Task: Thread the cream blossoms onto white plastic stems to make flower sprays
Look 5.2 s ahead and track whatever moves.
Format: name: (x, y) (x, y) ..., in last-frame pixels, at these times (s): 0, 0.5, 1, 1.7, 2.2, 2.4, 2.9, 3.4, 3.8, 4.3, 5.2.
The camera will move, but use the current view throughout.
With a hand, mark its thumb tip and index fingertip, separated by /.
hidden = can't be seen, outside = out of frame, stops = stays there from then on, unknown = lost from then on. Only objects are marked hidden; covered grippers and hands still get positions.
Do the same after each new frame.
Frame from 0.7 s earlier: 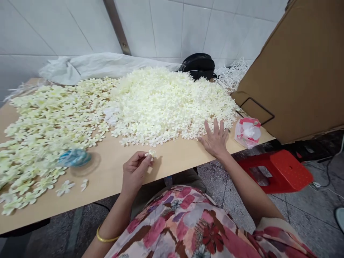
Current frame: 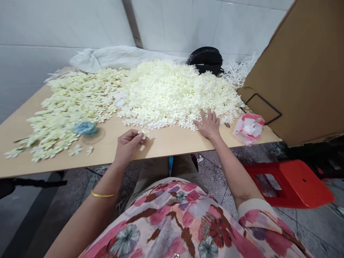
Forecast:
small stack of cream blossoms: (144, 135) (144, 124) (150, 103) (145, 103) (146, 105) stops
left hand: (145, 134)/(144, 136) (146, 121)/(143, 122) (151, 103)/(148, 106) (143, 99)/(143, 106) (143, 100)/(143, 106) (147, 103)/(145, 106) (147, 106)/(143, 102) (146, 103)/(147, 105) (145, 102)/(147, 107) (147, 103)/(144, 106) (147, 105)/(147, 104)
right hand: (195, 121)/(202, 110) (193, 121)/(201, 114) (152, 101)/(150, 96) (149, 106)/(147, 104) (153, 107)/(149, 108) (153, 105)/(151, 109) (152, 105)/(153, 107) (154, 105)/(153, 107) (153, 106)/(151, 109) (161, 98)/(160, 100) (163, 96)/(164, 97)

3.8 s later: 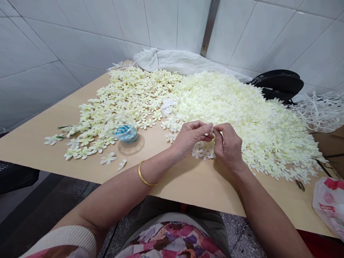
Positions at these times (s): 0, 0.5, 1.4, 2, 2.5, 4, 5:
small stack of cream blossoms: (212, 131) (209, 130) (211, 130) (208, 126) (211, 129) stops
left hand: (214, 126)/(211, 131) (211, 125)/(207, 128) (212, 129)/(210, 125) (209, 125)/(209, 121) (211, 130)/(212, 123) (209, 132)/(208, 122) (212, 128)/(210, 130)
right hand: (218, 132)/(213, 134) (233, 125)/(229, 126) (235, 122)/(234, 124) (215, 131)/(210, 129) (217, 132)/(212, 135) (214, 130)/(212, 135) (216, 130)/(214, 133)

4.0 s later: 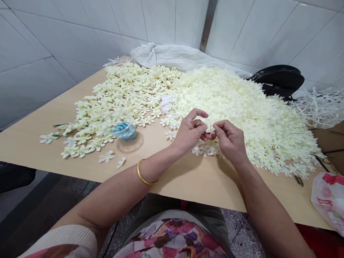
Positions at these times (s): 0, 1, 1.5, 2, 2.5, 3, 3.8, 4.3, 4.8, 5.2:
left hand: (210, 128)/(209, 118) (212, 124)/(210, 127) (214, 128)/(212, 128) (216, 128)/(213, 129) (213, 130)/(211, 131) (214, 128)/(211, 130) (211, 126)/(207, 118) (213, 129)/(212, 121) (213, 128)/(212, 122) (215, 126)/(214, 121)
right hand: (215, 127)/(213, 132) (216, 126)/(214, 130) (217, 126)/(215, 130) (217, 126)/(216, 130) (218, 125)/(216, 130) (232, 117)/(229, 118) (229, 120)/(226, 123) (215, 128)/(210, 127) (218, 126)/(215, 130) (237, 118)/(237, 116)

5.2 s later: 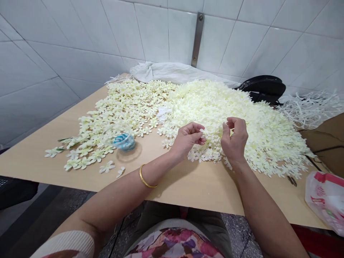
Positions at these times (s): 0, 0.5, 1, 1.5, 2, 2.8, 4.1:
left hand: (206, 132)/(205, 128) (210, 130)/(209, 123) (207, 135)/(207, 128) (203, 130)/(199, 129) (206, 130)/(198, 137) (206, 135)/(199, 136) (206, 134)/(204, 134)
right hand: (226, 124)/(225, 123) (210, 132)/(206, 132) (208, 135)/(203, 137) (222, 126)/(220, 124) (205, 135)/(202, 139) (228, 124)/(226, 130) (216, 128)/(209, 125)

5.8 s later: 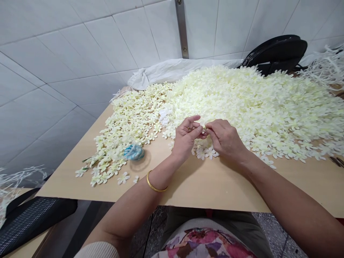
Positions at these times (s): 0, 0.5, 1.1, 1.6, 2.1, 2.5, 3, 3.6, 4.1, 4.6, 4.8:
small stack of cream blossoms: (204, 129) (206, 128) (205, 126) (223, 116) (219, 120) (217, 121) (217, 120) (209, 117) (215, 116) (207, 119) (217, 119)
left hand: (206, 126)/(201, 118) (209, 133)/(204, 120) (206, 132)/(199, 124) (226, 116)/(225, 118) (222, 122)/(219, 123) (223, 122)/(218, 124) (219, 119)/(215, 122) (211, 115)/(209, 117) (214, 119)/(215, 122) (211, 118)/(209, 108) (214, 116)/(218, 117)
right hand: (210, 131)/(205, 132) (213, 131)/(210, 133) (214, 126)/(212, 131) (227, 115)/(222, 120) (222, 120)/(218, 123) (222, 119)/(218, 123) (225, 115)/(224, 121) (231, 113)/(228, 116) (227, 112)/(222, 115) (231, 107)/(231, 117) (228, 110)/(228, 121)

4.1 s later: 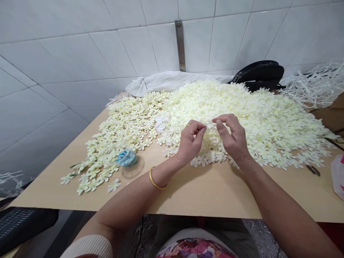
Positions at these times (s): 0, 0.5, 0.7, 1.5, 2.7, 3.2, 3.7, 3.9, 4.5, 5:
small stack of cream blossoms: (208, 126) (201, 128) (210, 129) (204, 130) (206, 129) (209, 130) (209, 130) (209, 130) (207, 130) (204, 128)
left hand: (207, 129)/(208, 132) (204, 128)/(203, 119) (207, 127)/(210, 127) (205, 127)/(203, 120) (206, 123)/(203, 120) (208, 129)/(205, 121) (210, 130)/(206, 122) (209, 131)/(205, 122) (208, 131)/(203, 123) (205, 130)/(201, 122)
right hand: (218, 123)/(215, 125) (222, 120)/(222, 128) (219, 122)/(219, 131) (209, 131)/(207, 129) (211, 131)/(207, 134) (213, 129)/(211, 134) (213, 129)/(211, 134) (213, 129)/(211, 134) (214, 128)/(211, 132) (208, 133)/(205, 132)

